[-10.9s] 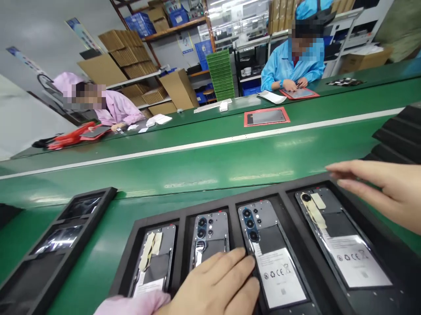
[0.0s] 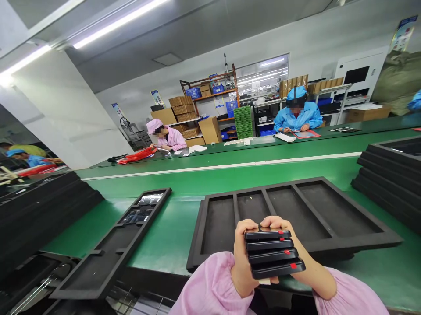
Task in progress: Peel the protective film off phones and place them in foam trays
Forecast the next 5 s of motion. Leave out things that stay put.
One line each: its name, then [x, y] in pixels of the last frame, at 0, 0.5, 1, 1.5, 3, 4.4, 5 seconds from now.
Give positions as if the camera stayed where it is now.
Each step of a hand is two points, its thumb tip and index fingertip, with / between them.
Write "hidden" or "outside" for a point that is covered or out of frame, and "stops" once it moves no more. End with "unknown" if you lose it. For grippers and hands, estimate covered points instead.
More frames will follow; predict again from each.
phone with yellow tape: [268, 234] [259, 211] [255, 216] [250, 210] [248, 185] [265, 226] [265, 226]
phone with blue camera lenses: [270, 245] [260, 218] [258, 215] [254, 209] [250, 189] [267, 237] [267, 241]
phone with blue camera lenses: [273, 256] [262, 226] [262, 213] [257, 208] [252, 194] [269, 245] [269, 249]
phone with yellow tape: [278, 269] [265, 235] [266, 212] [261, 208] [255, 198] [273, 253] [272, 256]
left hand: [280, 291]/[255, 229] [260, 236]/[252, 208] [247, 185]/[249, 186] [247, 179]/[253, 184] [233, 175]/[240, 178] [264, 247]/[259, 222] [258, 247]/[257, 223]
right hand: [268, 244]/[271, 230] [259, 237]/[257, 217] [255, 206]/[256, 203] [260, 215]/[251, 194] [247, 204]/[253, 185] [268, 254]/[267, 227] [271, 258]/[270, 231]

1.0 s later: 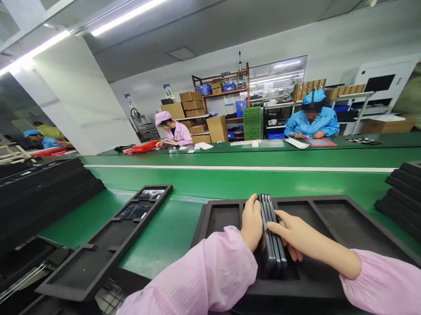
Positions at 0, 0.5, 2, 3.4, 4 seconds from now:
phone with yellow tape: [265, 234] [261, 227] [264, 201] [287, 261] [286, 261]
phone with blue camera lenses: [270, 234] [265, 227] [267, 207] [290, 279] [289, 284]
phone with blue camera lenses: [274, 233] [269, 227] [269, 213] [293, 292] [292, 298]
phone with yellow tape: [279, 232] [274, 226] [272, 219] [300, 306] [297, 311]
left hand: [258, 196]/[259, 197] [258, 189]/[265, 196] [246, 185]/[251, 187] [281, 285]/[276, 251] [273, 284]/[274, 252]
right hand: [267, 224]/[266, 218] [272, 235]/[262, 206] [262, 226]/[270, 202] outside/[294, 269] outside/[297, 275]

